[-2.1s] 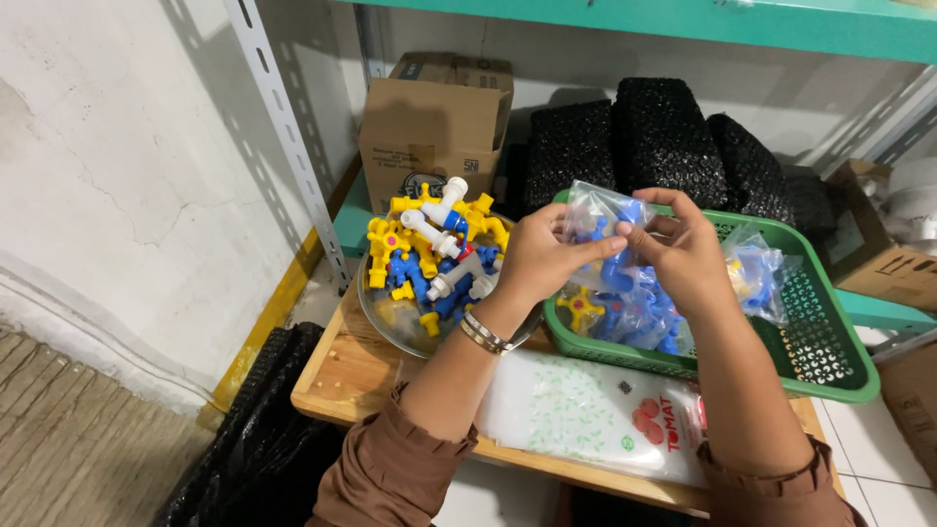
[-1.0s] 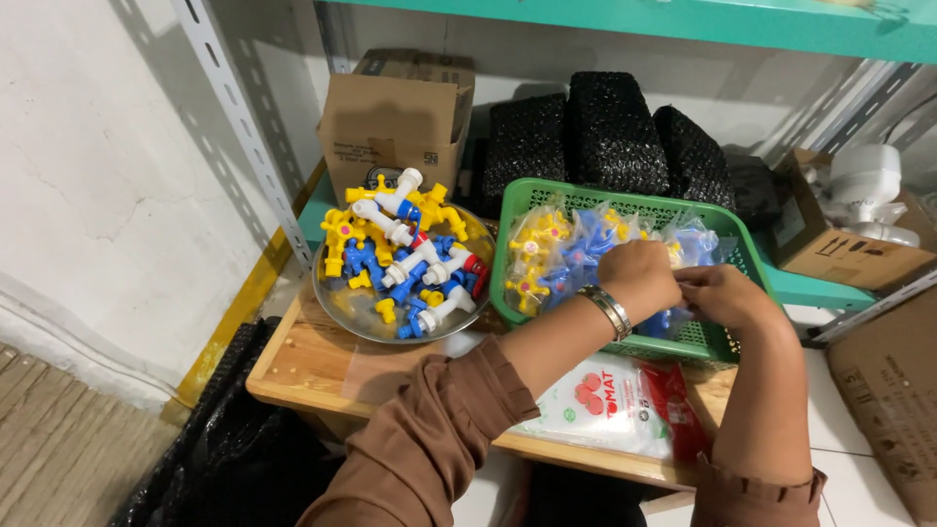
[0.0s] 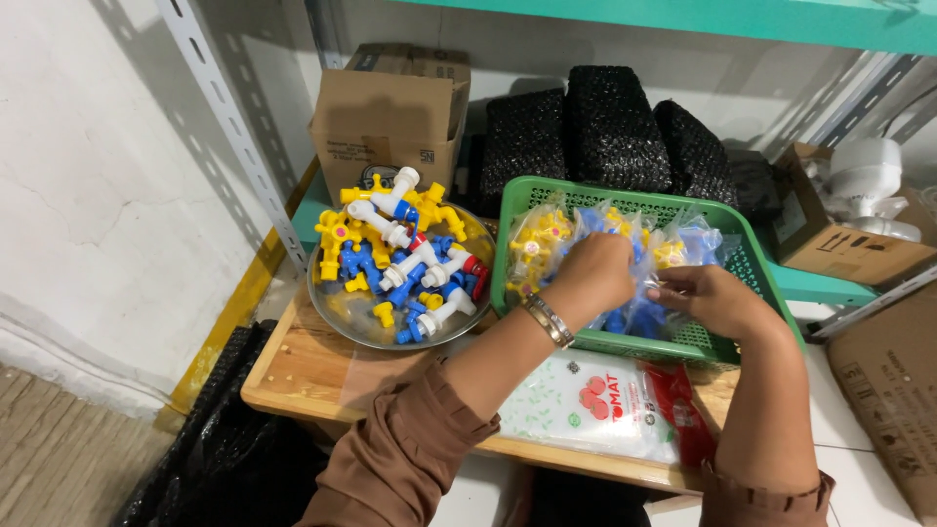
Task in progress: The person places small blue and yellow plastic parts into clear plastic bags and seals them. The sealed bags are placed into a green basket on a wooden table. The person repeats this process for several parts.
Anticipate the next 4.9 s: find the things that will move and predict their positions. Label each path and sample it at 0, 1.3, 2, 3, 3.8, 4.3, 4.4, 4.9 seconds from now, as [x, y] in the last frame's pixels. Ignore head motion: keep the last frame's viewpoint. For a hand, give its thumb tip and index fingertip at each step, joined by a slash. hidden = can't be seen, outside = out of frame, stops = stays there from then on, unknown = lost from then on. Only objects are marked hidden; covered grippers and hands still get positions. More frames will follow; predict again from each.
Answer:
blue plastic tap in clear bag: [647, 312] [690, 310] stops
clear plastic bag: hidden [512, 404] [562, 215] [562, 201] [567, 202] [571, 205] [572, 205] [563, 210]
left hand: [624, 285]/[619, 288] [520, 442]/[502, 365] [496, 189]/[491, 176] [557, 168]/[548, 156] [542, 181]/[545, 183] [557, 191]/[562, 195] [558, 195]/[565, 194] [535, 207]/[548, 213]
right hand: [648, 296]/[655, 277] [532, 381]/[526, 378] [639, 174]/[641, 217] [580, 198]/[577, 177] [576, 198]/[584, 183] [568, 208]/[573, 206] [577, 204]/[584, 189] [585, 224]/[579, 199]

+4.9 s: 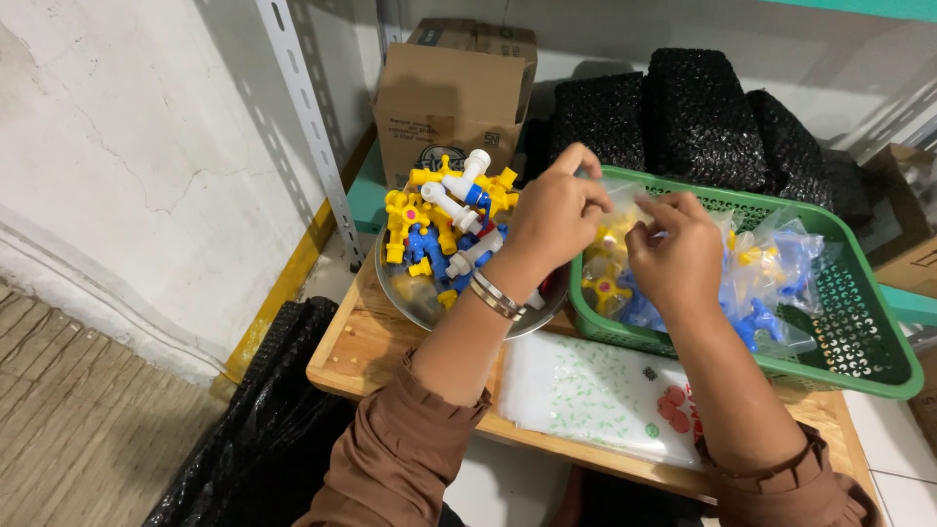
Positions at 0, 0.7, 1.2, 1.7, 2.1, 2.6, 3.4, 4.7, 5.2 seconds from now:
clear plastic bag: [621, 212] [599, 210] [588, 213] [469, 223] [431, 250] [430, 284] [429, 286] [603, 185] [650, 223]
yellow plastic tap: [401, 222] [401, 222] [401, 222] [401, 222] [401, 222] [403, 222] [416, 218] [703, 151] [758, 186]
left hand: [592, 209]/[606, 215] [573, 222]/[587, 218] [564, 223]/[576, 218] [425, 228]/[436, 220] [383, 239]/[399, 245] [374, 250]/[385, 262] [367, 253]/[376, 269] [578, 159]/[606, 147] [646, 205]/[664, 171]
right hand: [642, 228]/[638, 201] [626, 231]/[621, 222] [618, 231]/[611, 219] [506, 277]/[503, 266] [466, 252]/[468, 245] [433, 245]/[409, 214] [452, 252]/[433, 232] [735, 160]/[733, 145] [796, 170]/[821, 169]

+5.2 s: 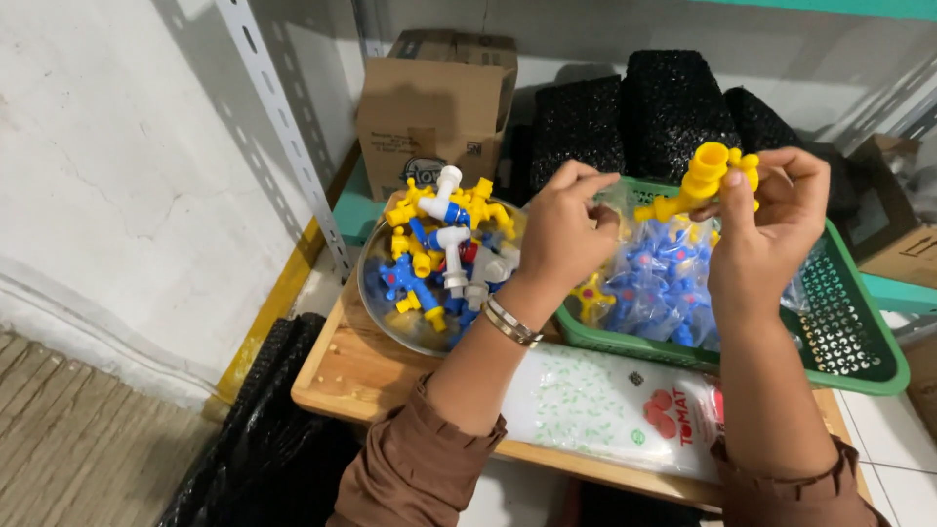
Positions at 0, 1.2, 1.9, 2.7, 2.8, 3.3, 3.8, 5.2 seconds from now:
clear plastic bag: [608, 227] [508, 237] [497, 246] [503, 204] [504, 204] [509, 219] [566, 273] [574, 270]
yellow plastic tap: [698, 187] [636, 201] [627, 202] [608, 208] [608, 208] [621, 201] [622, 206] [634, 248]
left hand: [602, 209]/[618, 175] [615, 214]/[621, 158] [611, 214]/[613, 155] [596, 206]/[596, 152] [592, 202]/[591, 151] [614, 217]/[616, 159] [629, 250]/[610, 219] [630, 226]/[624, 199]
right hand: [737, 170]/[761, 167] [657, 194]/[678, 190] [648, 200]/[649, 197] [621, 224]/[632, 220] [623, 223]/[634, 218] [637, 204]/[634, 191] [648, 203]/[644, 188] [644, 220]/[645, 208]

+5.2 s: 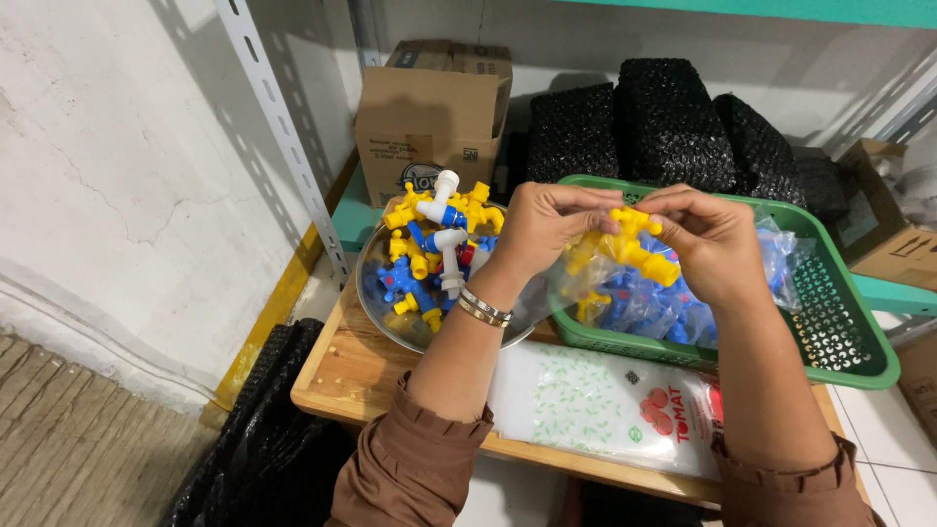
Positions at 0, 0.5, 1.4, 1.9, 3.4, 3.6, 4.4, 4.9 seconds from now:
clear plastic bag: [571, 271] [578, 261] [577, 276] [602, 282] [610, 295] [610, 295] [576, 266] [620, 243]
yellow plastic tap: [630, 249] [624, 249] [619, 232] [622, 223] [624, 235] [624, 236] [573, 278] [620, 265]
left hand: [625, 227]/[619, 201] [619, 228]/[621, 207] [617, 189]/[610, 186] [582, 183]/[599, 200] [607, 200]/[606, 212] [602, 193]/[604, 203] [571, 171]/[573, 176] [631, 263]/[627, 222]
right hand: [639, 221]/[640, 210] [634, 221]/[634, 212] [653, 195]/[634, 186] [636, 217]/[643, 194] [652, 216]/[632, 190] [645, 211]/[664, 169] [597, 252]/[593, 230] [659, 197]/[658, 216]

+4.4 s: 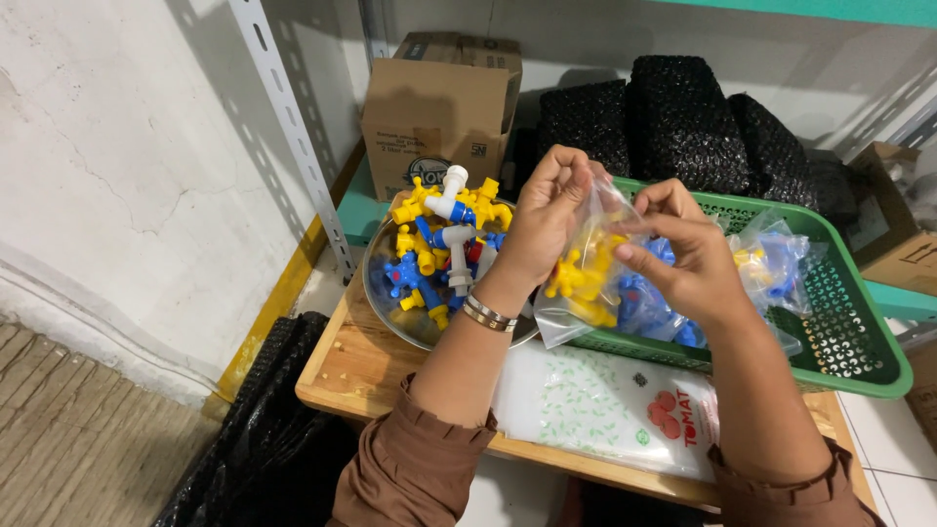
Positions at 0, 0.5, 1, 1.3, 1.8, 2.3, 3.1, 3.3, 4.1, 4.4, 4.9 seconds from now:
clear plastic bag: [589, 263] [634, 241] [647, 239] [652, 250] [647, 280] [634, 290] [644, 221] [649, 228] [650, 219] [647, 220] [644, 223]
yellow plastic tap: [586, 275] [634, 263] [620, 271] [605, 282] [599, 300] [588, 305] [617, 262] [619, 256] [619, 239] [617, 241] [611, 255]
left hand: [587, 166]/[589, 172] [647, 262]/[641, 220] [629, 253]/[643, 229] [624, 255]/[645, 239] [630, 285]/[634, 283] [626, 299]/[627, 288] [637, 207]/[623, 194] [625, 202]/[626, 197] [605, 186]/[604, 179] [611, 189]/[596, 192] [627, 187]/[627, 186]
right hand: [611, 250]/[608, 227] [676, 195]/[674, 214] [743, 183]/[736, 219] [822, 169]/[774, 212] [693, 218]/[698, 204] [675, 221]/[682, 208] [660, 204]/[666, 216] [663, 206]/[673, 214] [707, 190]/[694, 199] [721, 187]/[699, 206] [723, 184]/[696, 188]

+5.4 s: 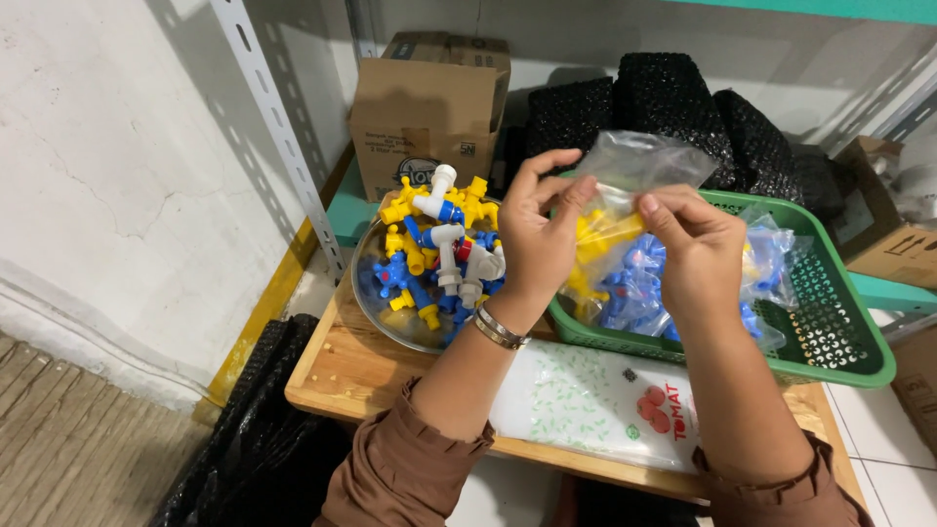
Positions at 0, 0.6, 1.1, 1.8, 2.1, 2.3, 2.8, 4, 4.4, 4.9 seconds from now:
clear plastic bag: [627, 212] [634, 210] [603, 200] [591, 227] [593, 230] [605, 229] [621, 218] [603, 232] [623, 266] [710, 263]
yellow plastic tap: [600, 242] [612, 248] [598, 237] [582, 231] [587, 230] [602, 229] [625, 222] [602, 232] [616, 268] [710, 260]
left hand: [590, 180]/[578, 159] [606, 182]/[611, 199] [579, 178]/[587, 202] [558, 167]/[578, 183] [567, 166]/[572, 194] [583, 170]/[578, 198] [631, 214]/[597, 205] [608, 244]/[593, 208] [619, 288]/[609, 258] [643, 271]/[626, 234]
right hand: [643, 198]/[640, 207] [673, 187]/[655, 192] [615, 222]/[626, 171] [591, 241]/[597, 231] [594, 224]/[596, 225] [615, 209]/[610, 206] [632, 199]/[628, 195] [606, 261]/[592, 189] [616, 297]/[604, 231] [718, 281]/[737, 247]

